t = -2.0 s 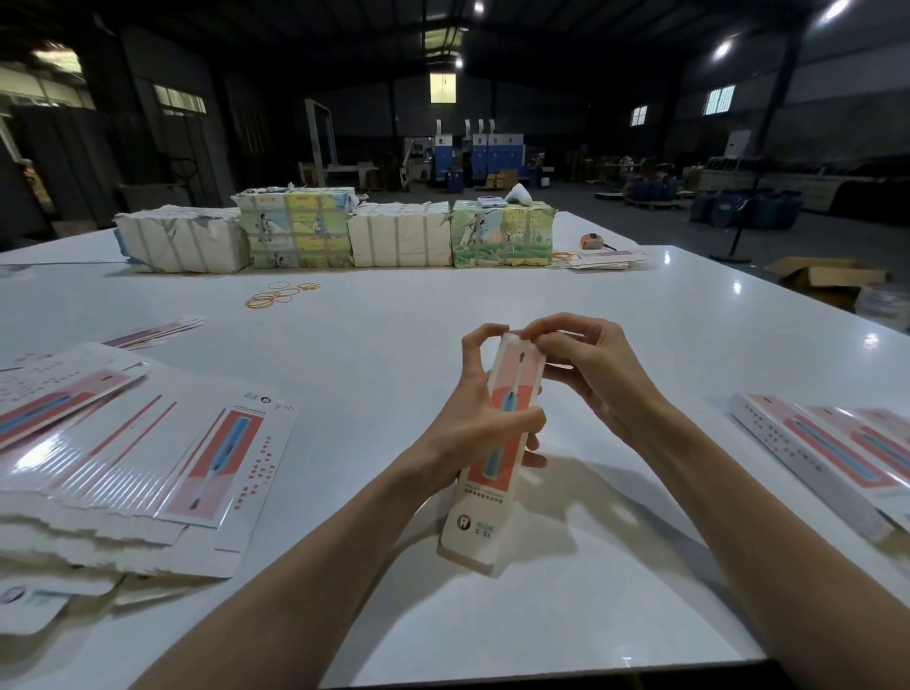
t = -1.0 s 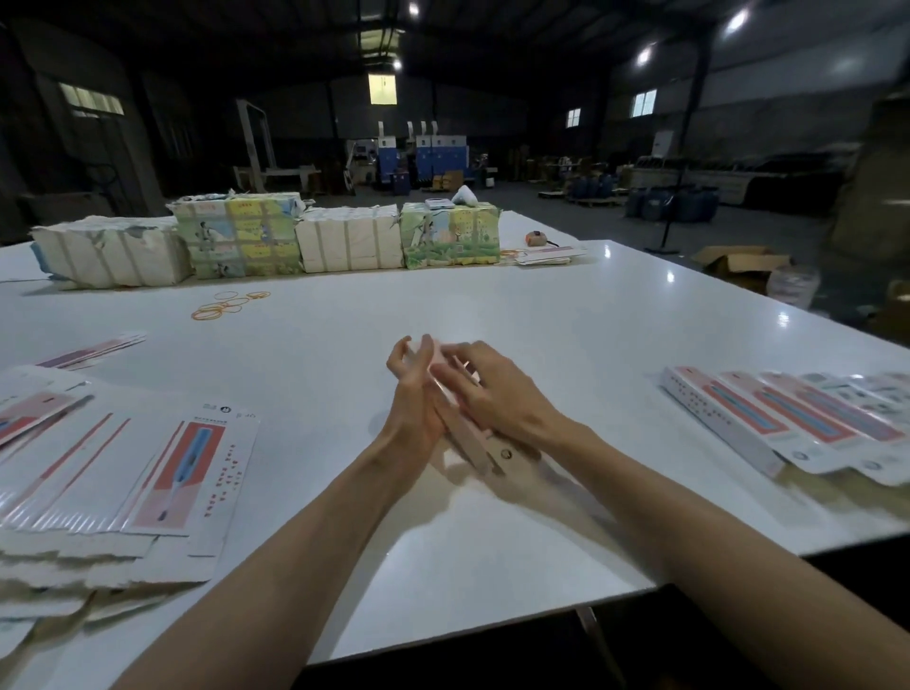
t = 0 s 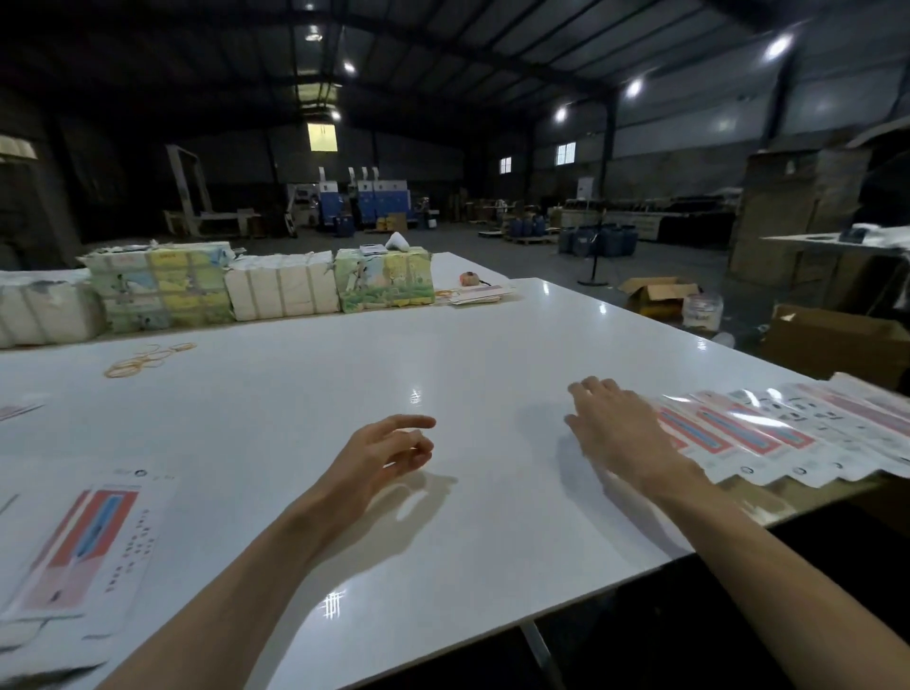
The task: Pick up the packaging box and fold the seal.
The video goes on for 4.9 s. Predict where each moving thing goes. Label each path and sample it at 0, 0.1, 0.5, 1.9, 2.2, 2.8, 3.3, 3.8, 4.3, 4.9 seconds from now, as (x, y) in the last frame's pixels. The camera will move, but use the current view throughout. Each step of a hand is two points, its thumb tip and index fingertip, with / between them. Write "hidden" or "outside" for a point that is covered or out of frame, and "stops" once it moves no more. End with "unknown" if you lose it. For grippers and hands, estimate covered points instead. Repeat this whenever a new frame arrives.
white and pink toothbrush box: (636, 431) (579, 422) stops
white and pink toothbrush box: outside outside outside (55, 444) (323, 443) (365, 451) (362, 449) (348, 438) (350, 432) (355, 453)
left hand: (418, 432)/(433, 428) (411, 411)/(420, 441) (369, 393)/(382, 434) (97, 401)/(86, 402) (342, 414)/(353, 402) (355, 388)/(401, 415) (372, 380)/(419, 421) (341, 374)/(397, 405) (394, 389)/(354, 347) (415, 434)/(371, 375)
right hand: (569, 411)/(572, 391) (508, 398)/(513, 390) (392, 435)/(386, 430) (386, 419)/(372, 423) (399, 392)/(390, 384) (384, 386)/(385, 381) (402, 360)/(392, 371) (381, 373)/(380, 350) (384, 367)/(388, 341) (409, 361)/(400, 359)

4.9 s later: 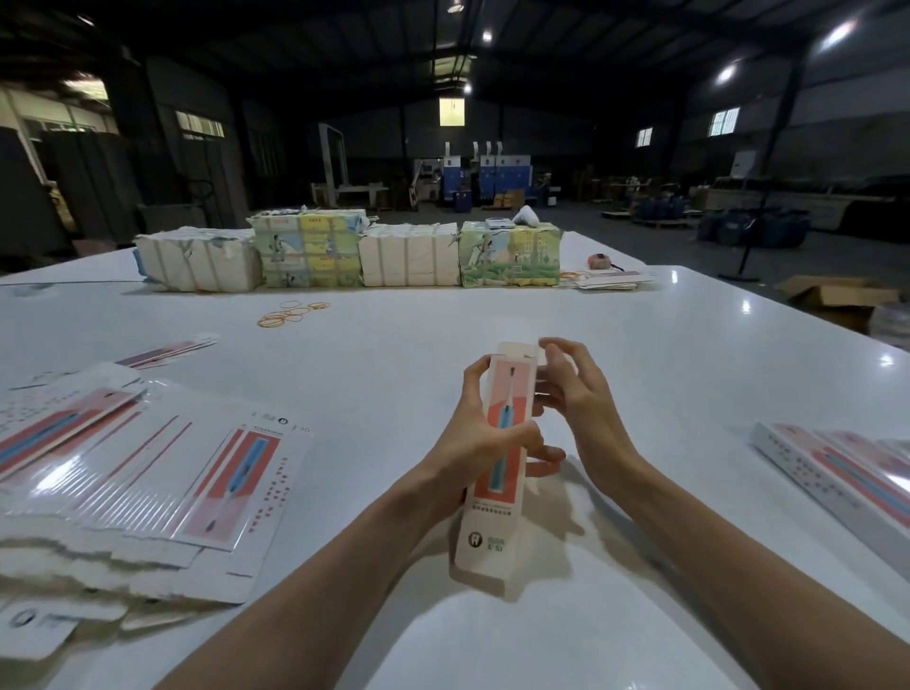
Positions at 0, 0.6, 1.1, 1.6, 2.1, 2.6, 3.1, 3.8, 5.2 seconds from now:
white and pink toothbrush box: (499, 455) (494, 468) (504, 469) (497, 472) (486, 472) (502, 466) (603, 428) (879, 507) (835, 468)
left hand: (547, 434)/(503, 359) (550, 443)/(515, 366) (554, 458)/(519, 359) (551, 456)/(519, 365) (546, 445)/(505, 367) (509, 377)/(485, 362) (497, 371)/(519, 377) (544, 423)/(560, 418) (87, 418)/(22, 405)
right hand: (550, 350)/(537, 345) (545, 359)/(527, 363) (543, 365)/(532, 366) (545, 370)/(528, 369) (528, 382)/(519, 373) (513, 378)/(509, 373) (569, 448)/(579, 395) (754, 457)/(756, 403) (536, 408)/(521, 408)

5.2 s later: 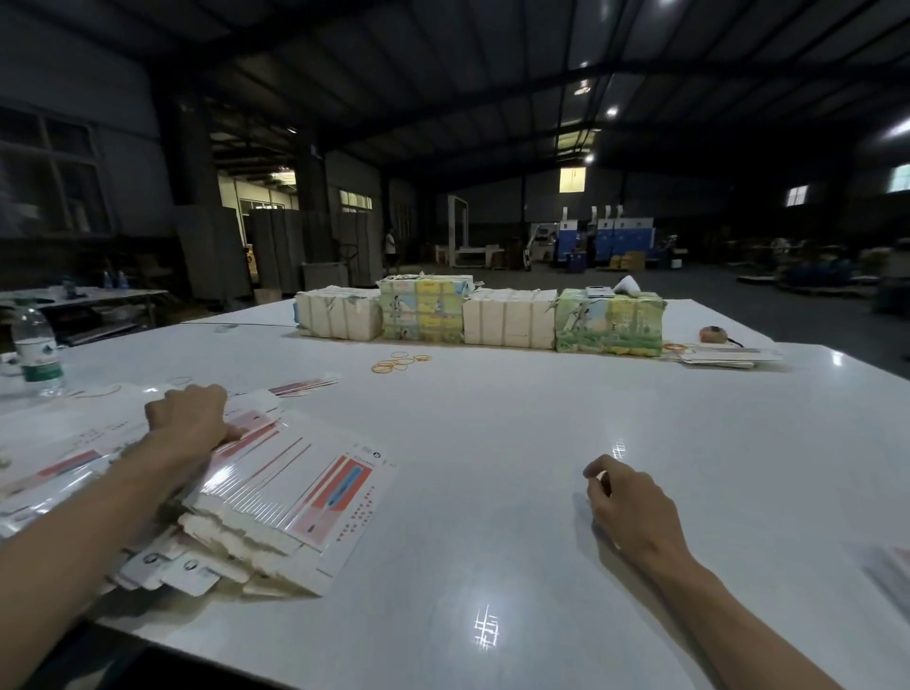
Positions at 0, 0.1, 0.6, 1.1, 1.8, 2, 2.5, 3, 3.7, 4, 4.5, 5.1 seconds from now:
white and pink toothbrush box: (225, 437) (226, 435) (343, 399) (539, 490) (547, 511) (550, 512) (537, 494) (543, 490) (536, 514) (541, 524) (541, 527) (542, 535)
left hand: (246, 430)/(212, 414) (244, 430)/(208, 407) (366, 380)/(359, 386) (523, 428)/(582, 464) (552, 441)/(588, 479) (556, 442)/(602, 495) (549, 430)/(577, 483) (531, 427)/(560, 447) (592, 495)/(559, 425) (599, 513)/(570, 435) (598, 514)/(577, 438) (603, 531)/(579, 438)
right hand: (603, 481)/(587, 478) (602, 483)/(588, 479) (602, 480)/(587, 476) (609, 450)/(602, 434) (581, 436)/(583, 433) (597, 425)/(594, 427) (584, 411)/(581, 402) (565, 441)/(575, 402) (565, 452)/(566, 430) (608, 431)/(599, 427) (604, 445)/(591, 440) (600, 440)/(592, 443)

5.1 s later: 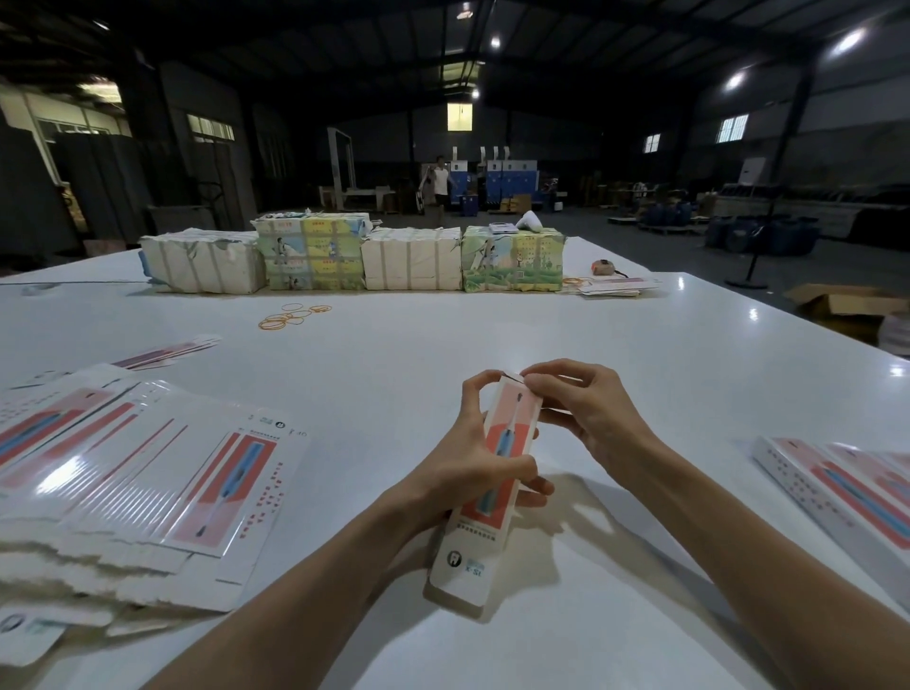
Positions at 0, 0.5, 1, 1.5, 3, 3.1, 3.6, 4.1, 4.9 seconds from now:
white and pink toothbrush box: (489, 487) (487, 487) (477, 481) (486, 486) (830, 490) (844, 495) (856, 494) stops
white and pink toothbrush box: (24, 437) (24, 437) (24, 437) (24, 437) (24, 437) (24, 437) (24, 437) (24, 437) (33, 414)
left hand: (543, 467)/(512, 376) (546, 470)/(516, 371) (529, 458)/(496, 371) (538, 452)/(503, 377) (530, 472)/(550, 468) (532, 474)/(551, 468) (495, 442)/(519, 429) (183, 389)/(186, 369) (76, 411)/(24, 382)
right hand: (532, 376)/(525, 380) (534, 378)/(525, 382) (515, 384)/(507, 376) (520, 388)/(509, 386) (820, 501)/(815, 461) (845, 507)/(836, 462) (531, 401)/(531, 402) (536, 412)/(521, 419) (532, 415)/(518, 423)

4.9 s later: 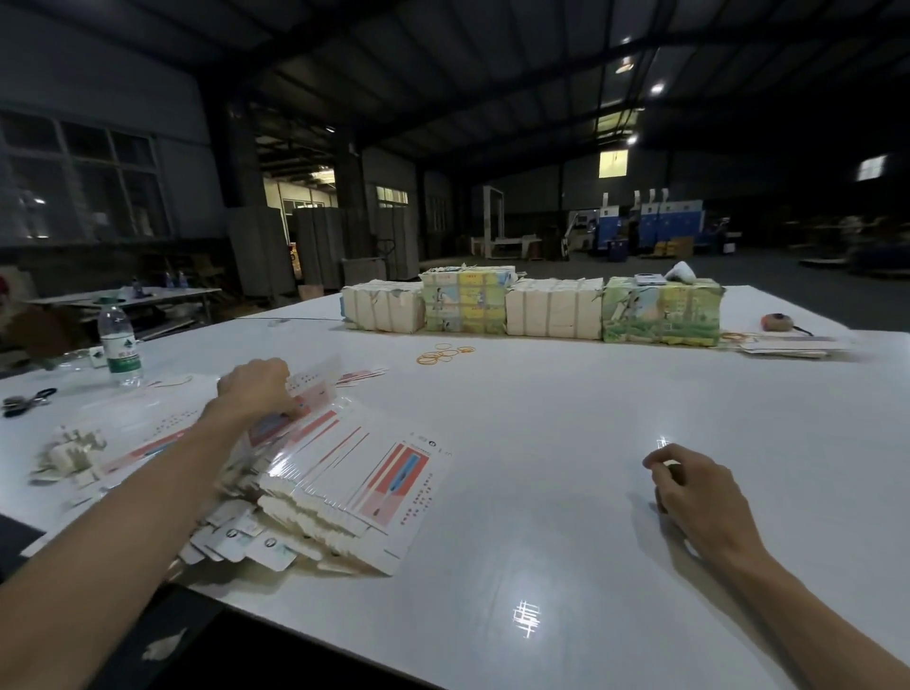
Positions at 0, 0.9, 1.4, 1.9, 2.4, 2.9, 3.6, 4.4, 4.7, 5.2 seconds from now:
white and pink toothbrush box: (284, 410) (627, 515) (622, 515) (605, 502) (611, 492) (599, 501) (609, 524) (609, 527) (606, 526) (598, 523)
left hand: (306, 411)/(282, 388) (617, 433)/(662, 478) (623, 436)/(673, 491) (623, 431)/(645, 485) (598, 417)/(593, 397) (657, 478)/(611, 397) (676, 509)/(644, 432) (674, 522)/(635, 415) (672, 519)/(645, 423) (661, 508)/(629, 427)
right hand: (662, 471)/(645, 476) (655, 432)/(652, 413) (653, 425)/(651, 437) (649, 421)/(642, 416) (636, 424)/(648, 395) (624, 433)/(631, 399) (672, 429)/(651, 414) (670, 428)/(653, 428) (671, 432)/(651, 427) (647, 437)/(638, 433)

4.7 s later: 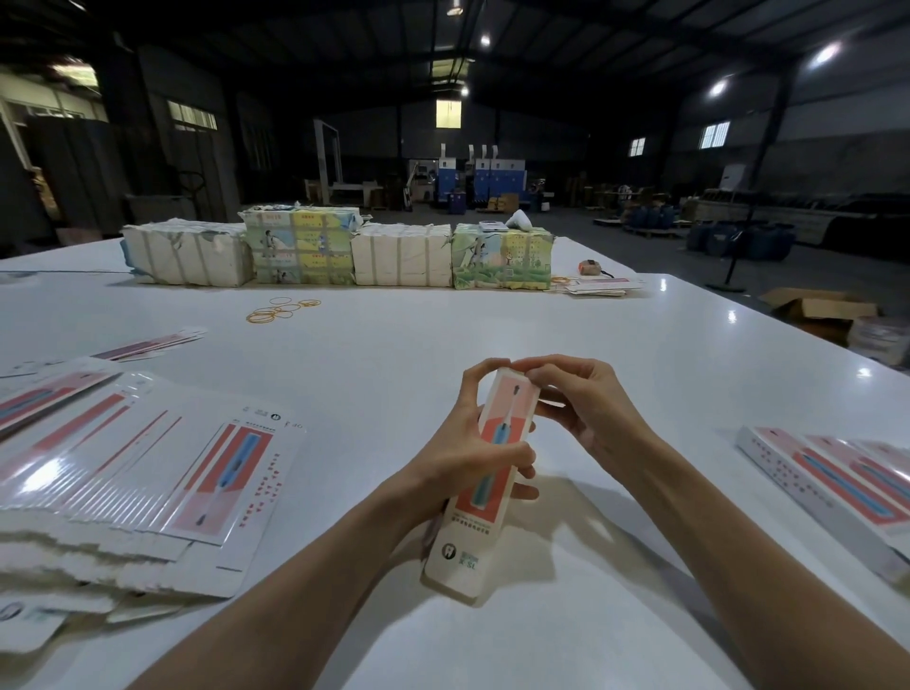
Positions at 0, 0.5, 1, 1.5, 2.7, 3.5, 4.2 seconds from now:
white and pink toothbrush box: (485, 477) (471, 477) (491, 460) (602, 433) (836, 472) stops
white and pink toothbrush box: (23, 404) (23, 404) (23, 404) (23, 404) (23, 404) (3, 422) (118, 382)
left hand: (539, 454)/(510, 365) (528, 445)/(495, 370) (496, 390)/(475, 365) (507, 384)/(507, 381) (510, 405)/(512, 452) (37, 392)/(20, 399) (186, 343)/(177, 328)
right hand: (533, 370)/(516, 367) (513, 378)/(504, 375) (505, 381)/(510, 362) (589, 456)/(591, 416) (515, 423)/(508, 417) (524, 410)/(506, 413) (518, 407)/(503, 408)

